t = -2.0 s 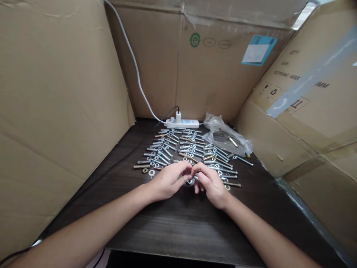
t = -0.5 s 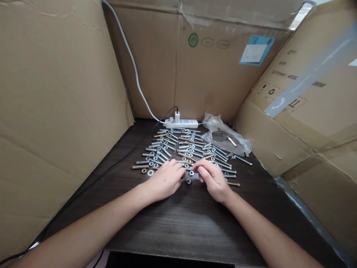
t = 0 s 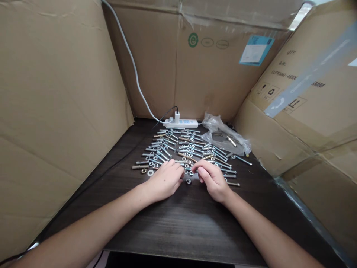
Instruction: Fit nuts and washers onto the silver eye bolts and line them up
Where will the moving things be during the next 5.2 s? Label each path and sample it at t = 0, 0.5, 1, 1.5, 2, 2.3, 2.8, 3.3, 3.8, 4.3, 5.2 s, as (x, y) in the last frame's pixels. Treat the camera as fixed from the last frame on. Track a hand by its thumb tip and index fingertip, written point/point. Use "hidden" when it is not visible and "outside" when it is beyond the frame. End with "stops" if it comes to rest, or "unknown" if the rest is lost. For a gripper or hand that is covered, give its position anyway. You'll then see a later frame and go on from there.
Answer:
silver hex nut: (188, 181) (188, 181) (188, 181) (188, 181) (188, 181) (188, 181) (188, 181) (188, 174) (189, 174) (190, 174) (187, 172)
silver spring washer: hidden (181, 179) (187, 173) (187, 173) (191, 175) (193, 177) (196, 173) (195, 174) stops
left hand: (182, 180)/(182, 179) (182, 179)/(180, 179) (188, 171)/(187, 174) (188, 173)/(192, 174) (190, 177)/(192, 177) (191, 177)/(192, 178) (190, 179)/(190, 177) (188, 179)/(189, 176) (191, 178)/(192, 175) (191, 171)/(191, 185) (189, 176)/(194, 169)
right hand: (199, 168)/(192, 172) (199, 168)/(192, 173) (197, 173)/(190, 179) (198, 172)/(190, 178) (199, 176)/(192, 174) (196, 176)/(190, 176) (199, 169)/(194, 173) (199, 168)/(193, 174) (199, 169)/(193, 176) (200, 167)/(194, 176) (199, 166)/(194, 173)

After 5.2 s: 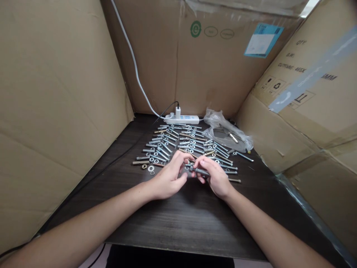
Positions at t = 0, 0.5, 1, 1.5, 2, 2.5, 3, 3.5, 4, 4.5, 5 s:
silver bolt: (200, 171) (197, 170) (196, 170) (197, 170) (196, 170) (196, 171) (196, 171) (196, 170) (195, 167) (227, 136) (217, 129)
silver hex nut: (187, 168) (190, 168) (190, 168) (190, 168) (190, 168) (190, 169) (191, 169) (191, 168) (190, 165) (223, 134) hidden
left hand: (189, 172)/(195, 165) (190, 168)/(188, 177) (191, 170)/(189, 173) (188, 171)/(194, 163) (187, 169)/(190, 165) (186, 170)/(189, 167) (187, 173)/(190, 173) (187, 174)/(193, 165) (188, 168)/(192, 164) (180, 163)/(185, 162) (170, 152)/(175, 151)
right hand: (200, 162)/(195, 169) (193, 168)/(193, 168) (192, 168)/(192, 174) (195, 163)/(198, 183) (195, 161)/(203, 178) (194, 163)/(203, 179) (194, 163)/(202, 180) (195, 162)/(202, 178) (194, 163)/(197, 175) (224, 134)/(226, 138) (218, 132)/(215, 131)

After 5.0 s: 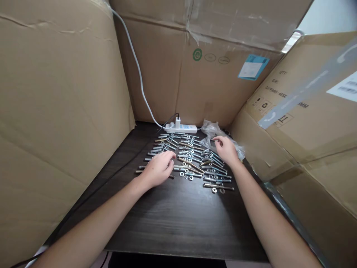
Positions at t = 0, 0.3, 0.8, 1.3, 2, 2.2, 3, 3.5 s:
thick brass bolt: (140, 172) (140, 172) (140, 172) (144, 172) (172, 153) (171, 156) (172, 158) (174, 158)
thin brass bolt: (169, 177) (169, 177) (169, 177) (169, 177) (196, 161) stops
left hand: (173, 162)/(177, 161) (173, 168)/(175, 171) (154, 157)/(158, 159) (139, 174)/(140, 175) (171, 155)/(171, 154) (170, 158)/(171, 157) stops
right hand: (215, 143)/(212, 141) (196, 171)/(193, 171) (194, 174)/(192, 174) (170, 178)/(172, 178) (197, 165)/(196, 164) (198, 165)/(196, 165) (202, 163)/(199, 163) (201, 163)/(199, 164)

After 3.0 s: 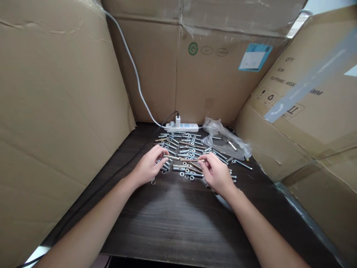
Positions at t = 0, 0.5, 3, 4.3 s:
thin brass bolt: (191, 160) (192, 160) (218, 187) (218, 187)
left hand: (167, 158)/(169, 157) (169, 159)/(170, 158) (147, 180)/(145, 178) (156, 181)/(154, 179)

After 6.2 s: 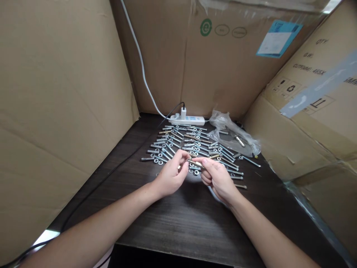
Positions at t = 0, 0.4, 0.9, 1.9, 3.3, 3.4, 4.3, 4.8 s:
thick brass bolt: (197, 164) (197, 165) (197, 166) (200, 175) (206, 167) stops
flat metal washer: (188, 160) (190, 162) (193, 164) (192, 171) hidden hidden (198, 162) (198, 163)
thin spring washer: (158, 175) (158, 175) (158, 175) (158, 174) (196, 160) (195, 160) (195, 161) (196, 162)
left hand: (189, 163)/(190, 162) (190, 167)/(193, 163) (193, 167)/(195, 165) (158, 177)/(161, 175) (198, 158)/(196, 162) (196, 158)/(194, 162) (193, 160)/(195, 161) (195, 164)/(196, 162)
right hand: (202, 160)/(193, 162) (202, 161)/(192, 161) (202, 161)/(191, 162) (191, 175)/(188, 172) (197, 166)/(196, 163) (197, 166)/(196, 163) (198, 165)/(196, 162) (200, 164)/(196, 162)

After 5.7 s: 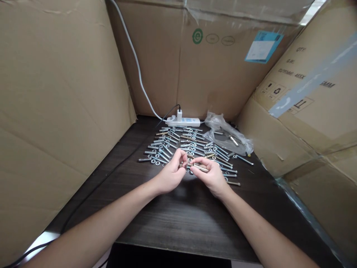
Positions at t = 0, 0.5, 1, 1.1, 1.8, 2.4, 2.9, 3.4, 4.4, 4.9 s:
left hand: (184, 170)/(186, 164) (184, 167)/(183, 164) (186, 163)/(191, 161) (187, 166)/(192, 162) (191, 166)/(195, 163) (190, 164)/(187, 171) (187, 168)/(190, 166) (187, 169)/(193, 161) (190, 168)/(193, 163) (190, 164)/(190, 166)
right hand: (190, 169)/(189, 165) (190, 170)/(190, 164) (189, 170)/(189, 164) (190, 169)/(190, 163) (192, 166)/(190, 166) (192, 165)/(191, 169) (194, 163)/(194, 169) (195, 163)/(196, 169) stops

